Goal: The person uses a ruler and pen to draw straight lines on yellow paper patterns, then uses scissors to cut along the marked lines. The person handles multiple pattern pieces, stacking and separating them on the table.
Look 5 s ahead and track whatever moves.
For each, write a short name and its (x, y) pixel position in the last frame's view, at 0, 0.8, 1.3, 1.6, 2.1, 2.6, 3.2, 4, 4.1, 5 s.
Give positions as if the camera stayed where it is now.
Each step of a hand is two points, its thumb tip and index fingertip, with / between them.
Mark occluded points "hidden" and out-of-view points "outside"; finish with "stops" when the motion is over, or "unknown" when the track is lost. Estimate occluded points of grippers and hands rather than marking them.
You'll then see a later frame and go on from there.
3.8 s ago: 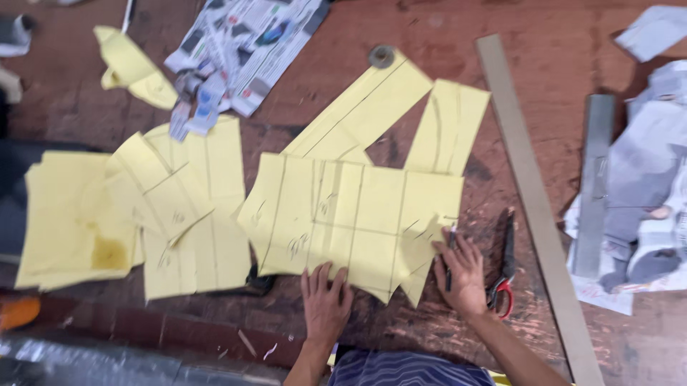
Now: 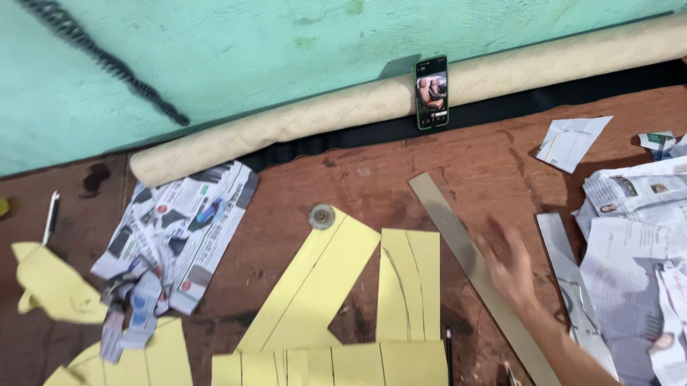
right hand: (481, 240)/(490, 217) outside/(539, 369) outside/(534, 365) outside/(538, 363) (536, 379)/(539, 356) outside/(537, 365) (534, 383)/(535, 365) (537, 381)/(541, 358) (537, 380)/(543, 358) (534, 376)/(537, 354)

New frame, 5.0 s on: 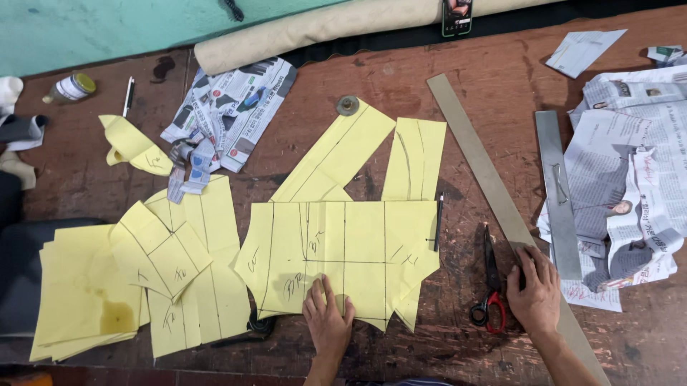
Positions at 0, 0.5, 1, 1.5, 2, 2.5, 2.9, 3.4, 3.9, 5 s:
red and black scissors: (493, 286) (493, 286) (493, 286) (493, 286) (493, 286) (493, 286) (493, 286) (493, 286) (494, 292) (451, 382)
large yellow paper pattern marked BR: (339, 261) (339, 261) (339, 261) (339, 261) (335, 269) (317, 265) (299, 217) (363, 284) (353, 284) (351, 278)
left hand: (348, 301)/(323, 277) (351, 300)/(323, 280) (356, 301)/(327, 278) (361, 299)/(312, 282) (353, 316)/(310, 290) (340, 319)/(306, 302) (285, 272)/(276, 255) (315, 318)/(302, 292) (378, 346)/(344, 312) (376, 359)/(335, 307)
right hand: (516, 269)/(521, 249) (519, 271)/(524, 250) (522, 271)/(525, 251) (523, 273)/(522, 259) (388, 236)/(378, 220) (347, 240)/(340, 238) (354, 185)/(345, 183) (392, 350)/(385, 335) (486, 324)/(489, 301) outside

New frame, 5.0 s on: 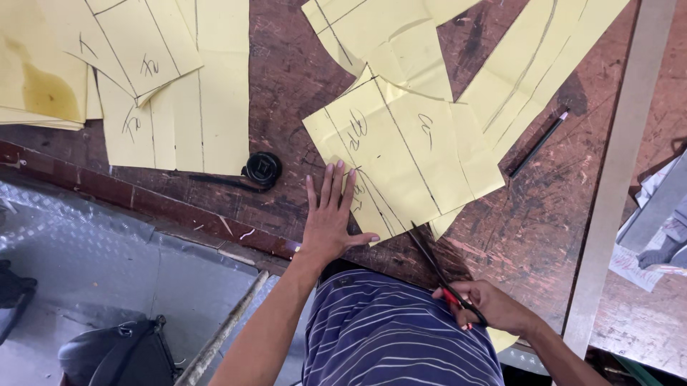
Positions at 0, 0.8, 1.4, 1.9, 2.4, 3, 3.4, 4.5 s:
red and black scissors: (442, 281) (433, 276) (432, 276) (435, 275) (434, 269) (420, 250) (416, 240) (409, 223)
right hand: (451, 320)/(437, 298) (429, 318)/(435, 296) (429, 319)/(435, 296) (432, 318)/(439, 294) (429, 311)/(437, 291) (415, 294)/(427, 276) (412, 286)/(424, 269) (407, 267)/(419, 253)

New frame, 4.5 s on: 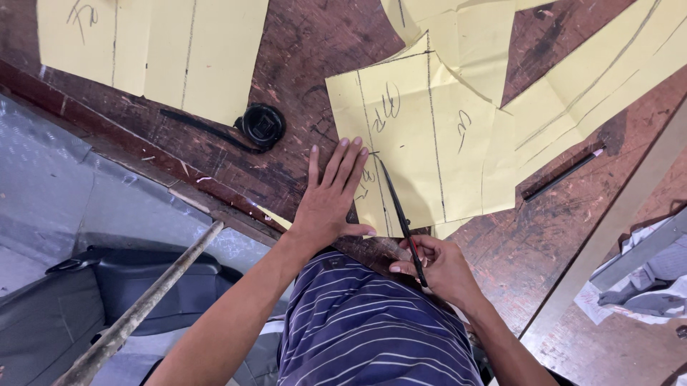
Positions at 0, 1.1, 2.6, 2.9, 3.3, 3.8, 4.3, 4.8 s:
red and black scissors: (405, 225) (416, 222) (442, 204) (441, 200) (443, 195) (444, 176) (446, 154) (444, 145)
large yellow paper pattern marked BR: (421, 145) (423, 148) (423, 148) (418, 145) (416, 144) (411, 137) (409, 135) (403, 131)
left hand: (374, 238)/(361, 150) (373, 201)/(370, 154) (373, 206)/(356, 138) (370, 207)/(352, 136) (369, 205)/(350, 136) (366, 202)/(345, 134) (365, 204)/(345, 132) (362, 207)/(343, 130)
right hand: (392, 270)/(403, 254) (413, 270)/(420, 249) (456, 252)/(463, 236) (459, 247)/(465, 230) (462, 241)/(467, 225) (474, 221)/(478, 201) (483, 195)/(486, 170) (489, 178)/(488, 161)

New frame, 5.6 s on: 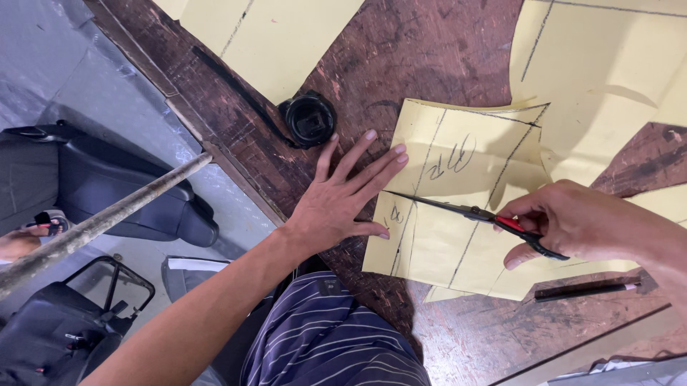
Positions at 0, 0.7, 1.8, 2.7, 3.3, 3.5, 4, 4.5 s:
red and black scissors: (477, 213) (469, 208) (476, 330) (490, 372) stops
large yellow paper pattern marked BR: (470, 196) (473, 195) (474, 223) (474, 223) (474, 223) (424, 227) (333, 288) (357, 185)
small rectangular yellow paper piece: hidden hidden (431, 323) (358, 175) outside (352, 186) (248, 230) outside
left hand: (385, 246)/(401, 158) (385, 241)/(402, 152) (400, 277)/(400, 266) (341, 158)/(353, 133) outside (331, 159)/(338, 143) (231, 196)/(240, 191) outside
right hand: (512, 265)/(510, 244) (506, 251)/(499, 238) (451, 341)/(478, 333) (371, 196)/(386, 186) (453, 258)/(481, 260) (439, 254)/(477, 257) (367, 316)/(384, 294) (486, 158)/(507, 171)

